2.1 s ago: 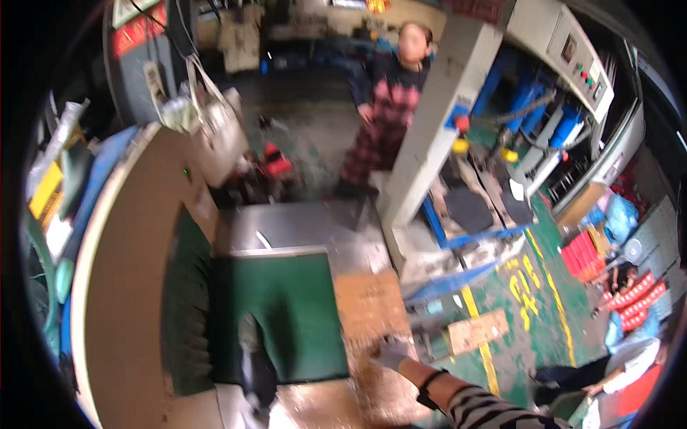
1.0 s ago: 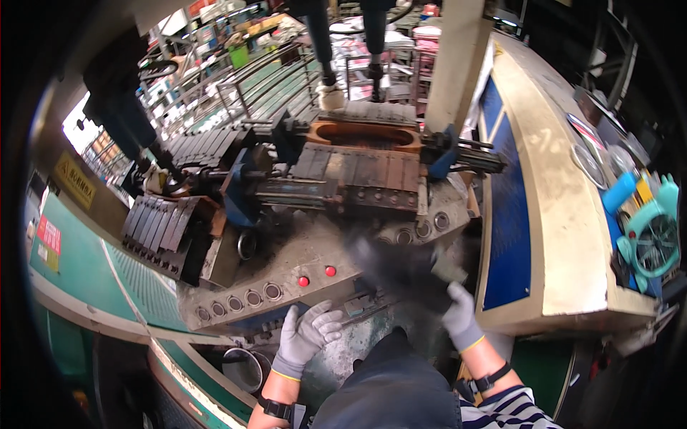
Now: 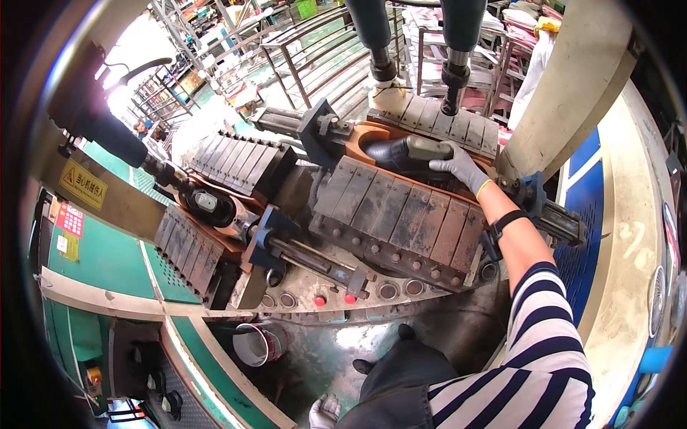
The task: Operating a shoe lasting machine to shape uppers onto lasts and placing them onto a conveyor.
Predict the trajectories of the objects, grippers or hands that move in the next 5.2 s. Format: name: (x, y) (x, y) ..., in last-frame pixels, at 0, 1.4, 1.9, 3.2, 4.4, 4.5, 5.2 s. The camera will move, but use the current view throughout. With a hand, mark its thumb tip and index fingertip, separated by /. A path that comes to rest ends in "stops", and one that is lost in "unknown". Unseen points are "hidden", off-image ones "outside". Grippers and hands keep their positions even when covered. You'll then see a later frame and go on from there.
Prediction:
black shoe on a last: (408, 154) (398, 171) (398, 171) hidden hidden hidden hidden
black shoe on a last: (209, 205) (209, 205) (209, 205) (215, 203) (165, 287) (166, 314) outside
left hand: (316, 398)/(322, 399) (233, 407)/(223, 405) (245, 409)/(224, 407) (216, 376)/(195, 371) (200, 368)/(192, 365) (190, 369)/(188, 366) (181, 424)/(177, 420)
right hand: (430, 165)/(438, 145) (428, 272)/(438, 269) (424, 383)/(428, 379) (233, 216)/(238, 193) (175, 299)/(170, 266) (177, 323)/(170, 291) outside/(257, 424)

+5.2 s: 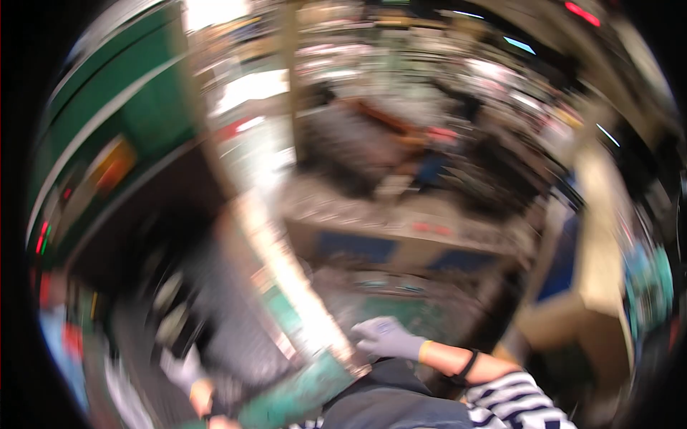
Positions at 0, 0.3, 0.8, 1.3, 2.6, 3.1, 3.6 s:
left hand: (195, 334)/(187, 327) (343, 289)/(344, 285) (402, 237)/(401, 231) (477, 320)/(478, 319) (428, 340)/(425, 345) (421, 345)/(416, 349) (420, 348)/(413, 354)
right hand: (360, 345)/(356, 330) (416, 367)/(417, 360) outside outside outside outside unknown

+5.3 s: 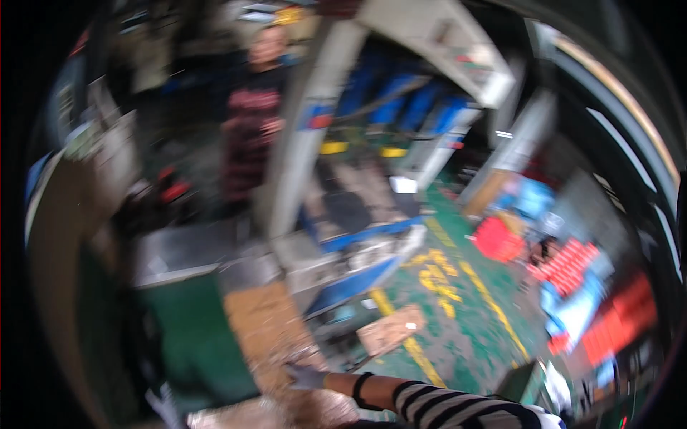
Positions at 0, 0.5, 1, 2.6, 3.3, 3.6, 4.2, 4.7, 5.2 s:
black shoe on a last: (148, 349) (160, 360) (174, 373) hidden hidden hidden hidden hidden hidden
left hand: (166, 388)/(155, 383) (167, 377)/(152, 369) (189, 412)/(187, 401) unknown
right hand: (291, 384)/(283, 359) (415, 317)/(591, 211) (257, 352)/(246, 326) unknown

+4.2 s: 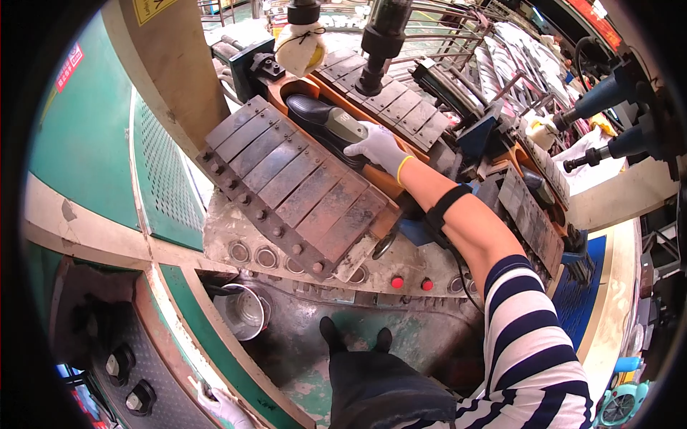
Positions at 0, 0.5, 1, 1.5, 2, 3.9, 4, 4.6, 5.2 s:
black shoe on a last: (539, 188) (539, 188) (539, 188) (539, 188) (539, 188) hidden hidden (582, 201) outside
left hand: (211, 392)/(200, 384) (211, 390)/(199, 382) (206, 374)/(190, 372) (209, 373)/(192, 370) (206, 372)/(191, 367) (355, 379)/(351, 376) (357, 376)/(352, 372) (528, 325)/(505, 289) outside
right hand: (346, 152)/(355, 129) (343, 149)/(351, 129) (408, 275)/(405, 268) (458, 367)/(460, 364) (443, 358)/(441, 358) (532, 186)/(542, 171) (532, 186)/(542, 171) (580, 232)/(597, 201) outside

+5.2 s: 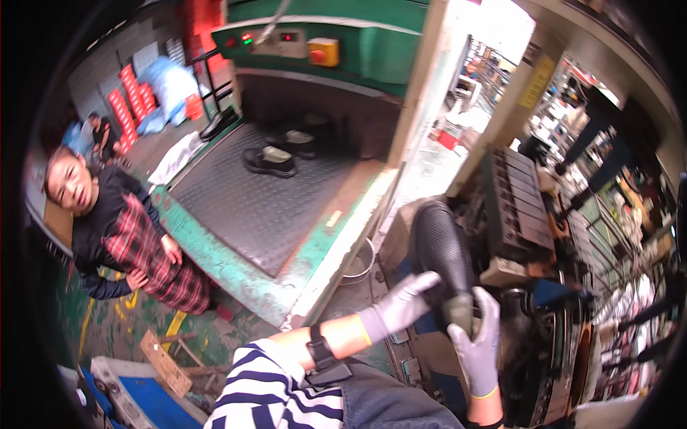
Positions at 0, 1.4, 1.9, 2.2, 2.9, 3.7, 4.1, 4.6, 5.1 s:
black shoe on a last: (444, 263) hidden (247, 176) (243, 172) (251, 177) stops
left hand: (433, 277)/(448, 270) (254, 177)/(244, 184) (271, 179)/(241, 177) (276, 171)/(242, 178) (304, 237)/(301, 223) (333, 260)/(328, 244) stops
right hand: (448, 328)/(480, 292) (371, 375)/(381, 373) (385, 381)/(389, 379) (384, 361)/(386, 360) (381, 418)/(386, 419) (377, 408)/(381, 405) (590, 234)/(606, 214) (392, 330)/(389, 337) (389, 357)/(392, 370)

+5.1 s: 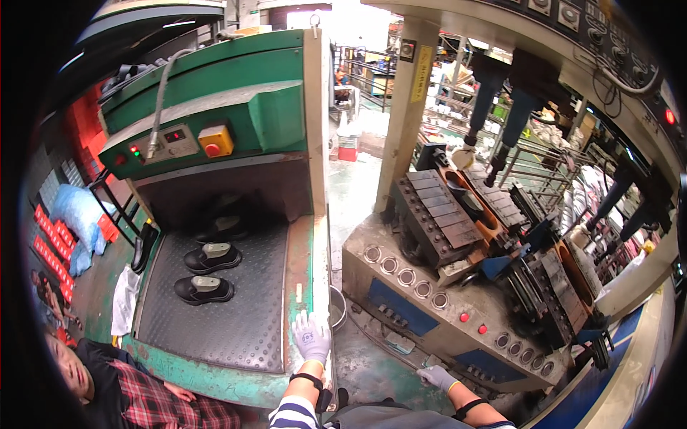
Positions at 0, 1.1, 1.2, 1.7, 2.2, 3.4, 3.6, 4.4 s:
right hand: (415, 374)/(424, 382) (396, 377)/(399, 386) (398, 380)/(400, 382) (487, 220)/(493, 205) (415, 333)/(410, 336) (555, 239)/(556, 225) (516, 177)/(518, 157) (468, 384)/(463, 398)

